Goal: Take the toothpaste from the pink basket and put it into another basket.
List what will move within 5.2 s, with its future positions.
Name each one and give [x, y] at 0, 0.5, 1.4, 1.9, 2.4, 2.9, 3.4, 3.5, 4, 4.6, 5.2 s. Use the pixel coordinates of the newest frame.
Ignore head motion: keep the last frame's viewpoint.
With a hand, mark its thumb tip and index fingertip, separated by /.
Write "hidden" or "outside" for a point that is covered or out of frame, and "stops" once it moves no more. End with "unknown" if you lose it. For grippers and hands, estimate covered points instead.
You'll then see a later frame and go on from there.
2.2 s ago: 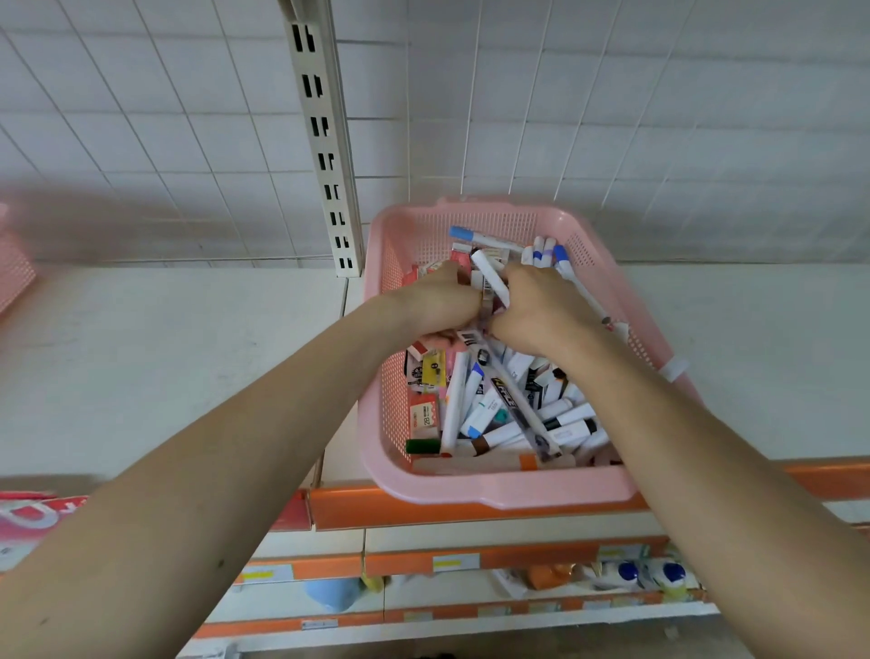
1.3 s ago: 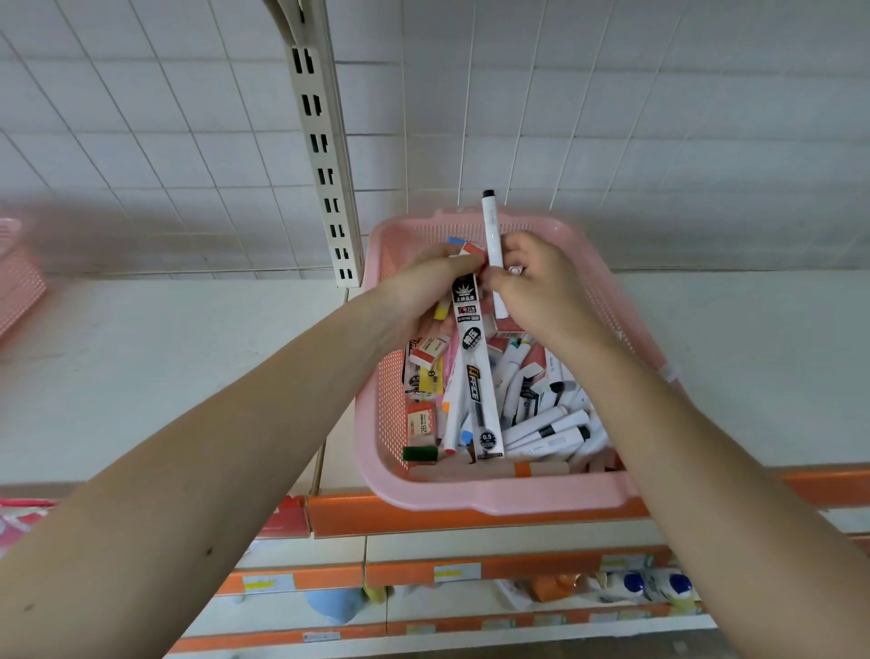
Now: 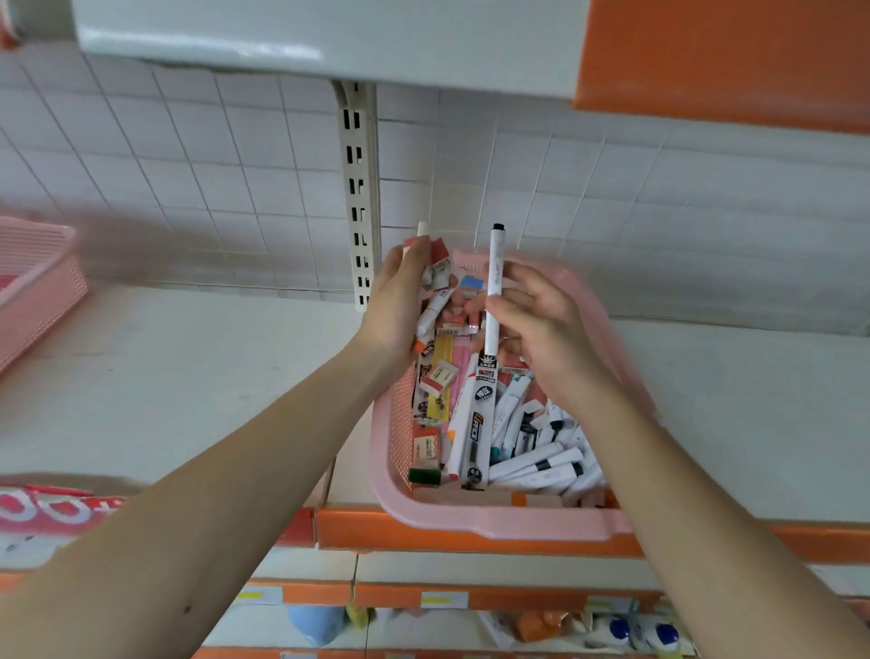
white marker with black end: [495, 288] [286, 299] outside outside outside outside outside outside stops
eraser in red sleeve: [438, 251] [203, 249] outside outside outside outside outside outside outside outside outside
white marker with orange end: [431, 317] [202, 328] outside outside outside outside outside outside outside outside outside
white marker with yellow end: [421, 240] [168, 229] outside outside outside outside outside outside outside outside hidden
left hand: [427, 239]/[441, 257] [158, 238]/[210, 251] outside outside outside outside outside outside outside outside outside
right hand: [486, 298]/[483, 269] [277, 295]/[257, 266] outside outside outside outside outside outside outside outside outside

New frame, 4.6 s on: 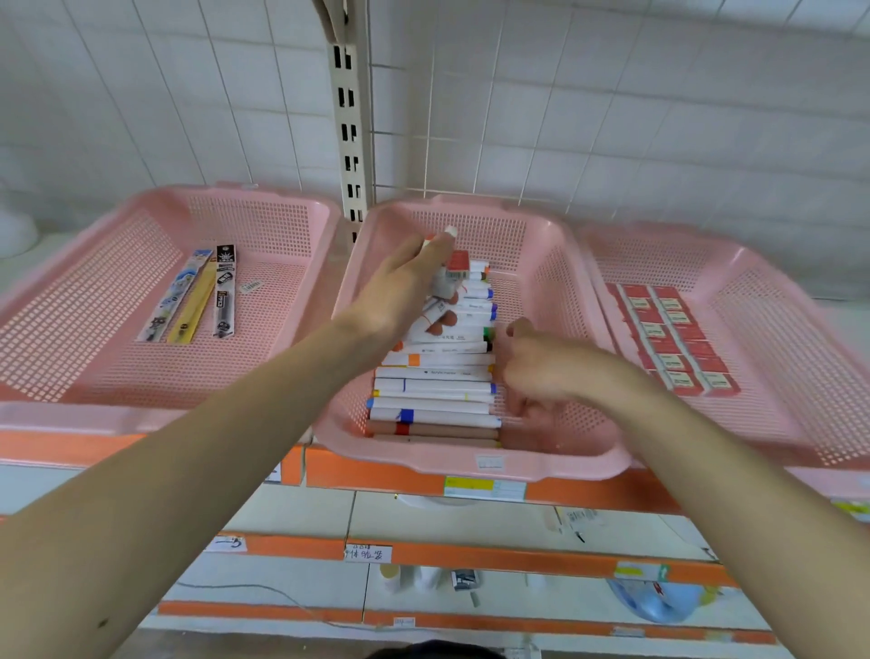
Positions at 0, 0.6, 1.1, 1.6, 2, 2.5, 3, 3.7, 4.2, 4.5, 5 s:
eraser in red sleeve: [458, 262] [558, 284] [644, 271] [654, 399] [641, 401] stops
eraser in red sleeve: hidden hidden [530, 271] [574, 288] [604, 283] [621, 294] [638, 320] [659, 409] [658, 398] stops
eraser in red sleeve: hidden hidden [604, 253] [666, 274] [696, 269] [716, 281] [753, 307] [735, 298] [734, 300] [739, 300] [800, 326]
white marker with orange end: [426, 318] [535, 344] [564, 307] [609, 326] [630, 334] [643, 340] [662, 370] [654, 354] [653, 354] [656, 355] [660, 377]
white marker with yellow end: [447, 238] hidden hidden [631, 249] [663, 246] [683, 256] [710, 278] [689, 268] [689, 266] [691, 267] [711, 293]
left hand: [451, 232]/[453, 268] [565, 268]/[574, 292] [574, 248]/[591, 260] [626, 261]/[634, 272] [655, 266]/[664, 278] [661, 260]/[685, 282] [696, 279]/[700, 310] [678, 266]/[683, 293] [681, 268]/[683, 297] [680, 269]/[682, 301] [732, 303]/[717, 323]
right hand: [512, 368]/[502, 341] [568, 298]/[577, 286] [669, 286]/[669, 256] [680, 412]/[677, 395] [662, 419]/[684, 407] [700, 312]/[711, 319] [713, 320]/[706, 310] [711, 414]/[703, 399] [699, 416]/[716, 405] [663, 407]/[643, 372] [685, 367]/[680, 354]

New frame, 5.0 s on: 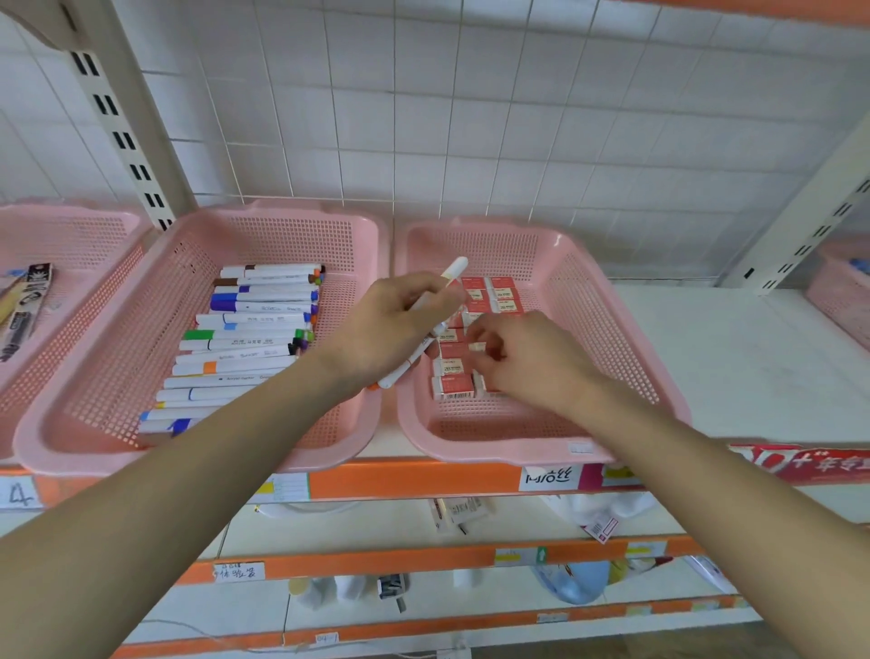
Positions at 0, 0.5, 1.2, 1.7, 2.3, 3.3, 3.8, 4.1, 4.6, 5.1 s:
eraser in red sleeve: [473, 303] [522, 324] [537, 389] hidden hidden [462, 375] stops
white marker: hidden hidden hidden hidden [444, 354] [278, 261] [252, 266] [251, 279] hidden hidden
white marker with orange end: [406, 363] [433, 374] [446, 361] [440, 359] [448, 341] [137, 276] [109, 265] [120, 264] [151, 266] [176, 252]
white marker with yellow end: [446, 279] [486, 291] [459, 289] [455, 285] [455, 285] [112, 223] [96, 223] [116, 232] [138, 234] [138, 221]
left hand: [460, 286]/[461, 307] [509, 290]/[499, 322] [461, 316]/[484, 313] [454, 314]/[476, 311] [469, 307]/[472, 308] [120, 269]/[124, 212] [95, 259]/[126, 253] [105, 258]/[121, 273] [131, 264]/[143, 279] [137, 249]/[153, 272]
right hand: [463, 352]/[464, 340] [498, 339]/[492, 297] [543, 394]/[536, 368] [502, 383]/[513, 377] [482, 369]/[478, 371] [330, 250]/[330, 244] [291, 263]/[287, 250] [289, 285]/[284, 277] [184, 260]/[180, 242] [197, 243]/[193, 244]

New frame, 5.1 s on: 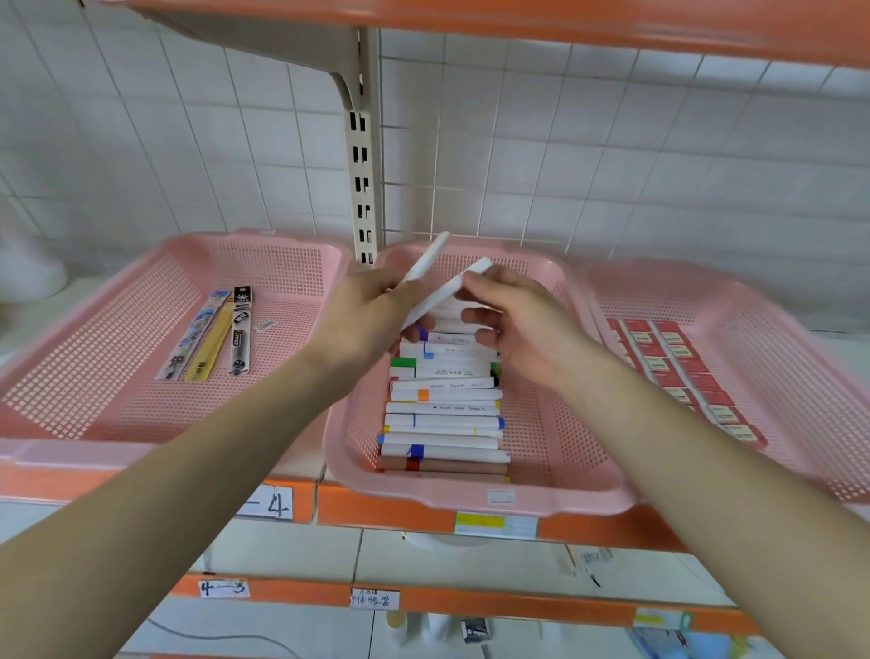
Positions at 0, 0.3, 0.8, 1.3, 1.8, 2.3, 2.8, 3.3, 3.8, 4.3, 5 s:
white marker with orange end: [447, 291] [499, 288] [432, 327] [442, 325] hidden hidden hidden hidden hidden hidden hidden
white marker with yellow end: [423, 262] [409, 253] [379, 273] [396, 292] [461, 318] [464, 342] hidden hidden hidden hidden hidden
left hand: [415, 286]/[428, 308] [399, 273]/[408, 298] [369, 288]/[378, 292] [399, 289]/[403, 291] [448, 328]/[470, 297] [446, 360]/[448, 352] [441, 388]/[452, 341] [445, 381]/[447, 336] [532, 339]/[507, 314] [861, 394]/[758, 358] outside
right hand: [462, 283]/[463, 284] [494, 256]/[480, 250] [436, 332]/[419, 318] [450, 311]/[436, 315] [500, 326]/[484, 329] [522, 346]/[507, 343] [494, 387]/[492, 348] [508, 372]/[491, 334] [571, 338]/[579, 318] outside outside

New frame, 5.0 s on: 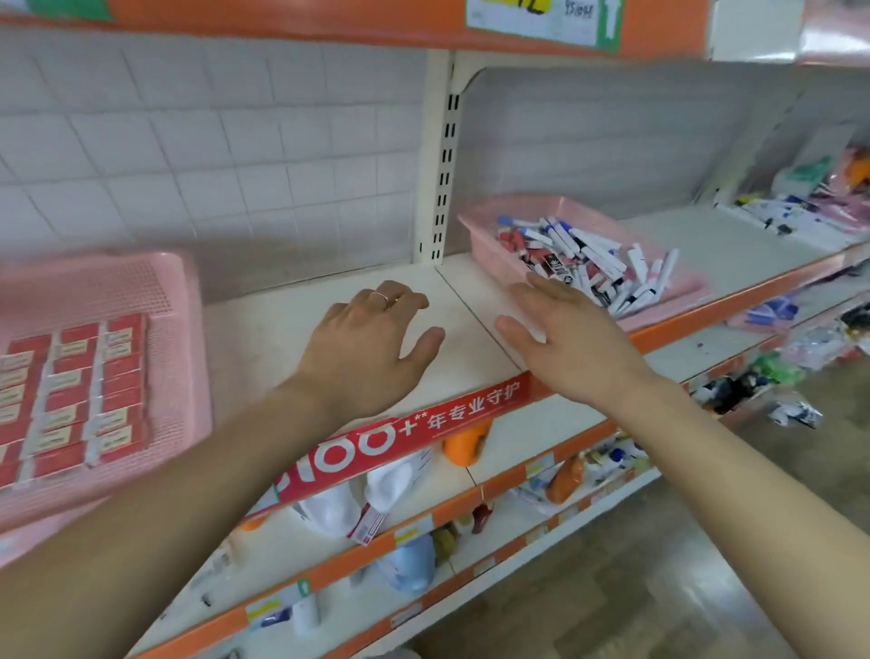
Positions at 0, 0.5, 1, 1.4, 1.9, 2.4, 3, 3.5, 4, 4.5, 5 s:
black and white pen refill packet: hidden [566, 289] [566, 289] [566, 289] [577, 289] [582, 280] [584, 269] [579, 249] [582, 257] [588, 233] [451, 312]
white marker with blue end: hidden hidden hidden hidden hidden [588, 294] [587, 279] [592, 236] [584, 249] [573, 219] [402, 313]
bunch of white markers with colored ends: hidden hidden [571, 309] [571, 309] [572, 308] [566, 302] [566, 283] [577, 249] [566, 256] [556, 232] [376, 336]
left hand: [436, 330]/[419, 306] [552, 284]/[523, 284] [559, 291]/[543, 291] [563, 284]/[553, 277] [579, 281]/[560, 285] [572, 273]/[567, 279] [578, 272]/[570, 282] [595, 232]/[585, 257] [585, 242]/[576, 256] [569, 219]/[571, 225] [395, 308]/[395, 324]
right hand: [500, 319]/[509, 283] [585, 281]/[587, 271] [585, 284]/[617, 288] [581, 295]/[582, 294] [586, 288]/[589, 286] [587, 277]/[593, 274] [595, 263]/[588, 259] [587, 239]/[575, 246] [591, 239]/[576, 245] [602, 218]/[594, 228] [459, 300]/[463, 313]

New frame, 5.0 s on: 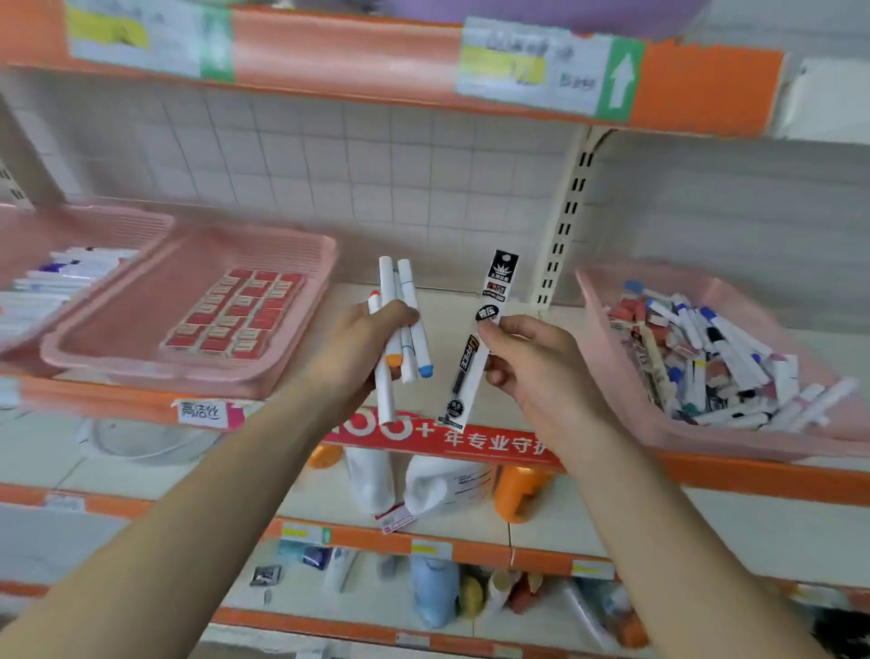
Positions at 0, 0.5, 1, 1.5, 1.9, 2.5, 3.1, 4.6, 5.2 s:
black and white pen refill packet: [480, 340] [273, 372] [196, 307] [126, 259] [25, 244] outside outside hidden outside
white marker with blue end: [415, 318] [159, 361] [95, 295] [33, 245] outside outside outside outside [14, 258]
bunch of white markers with colored ends: [390, 330] [139, 376] [77, 311] [21, 261] outside outside outside outside outside
left hand: [415, 314]/[411, 327] [166, 354]/[174, 368] [104, 291]/[99, 309] [44, 245]/[30, 262] outside outside outside outside outside
right hand: [475, 327]/[473, 339] [244, 371]/[241, 380] [168, 290]/[159, 298] [97, 242]/[88, 252] outside outside outside outside [35, 267]/[41, 262]

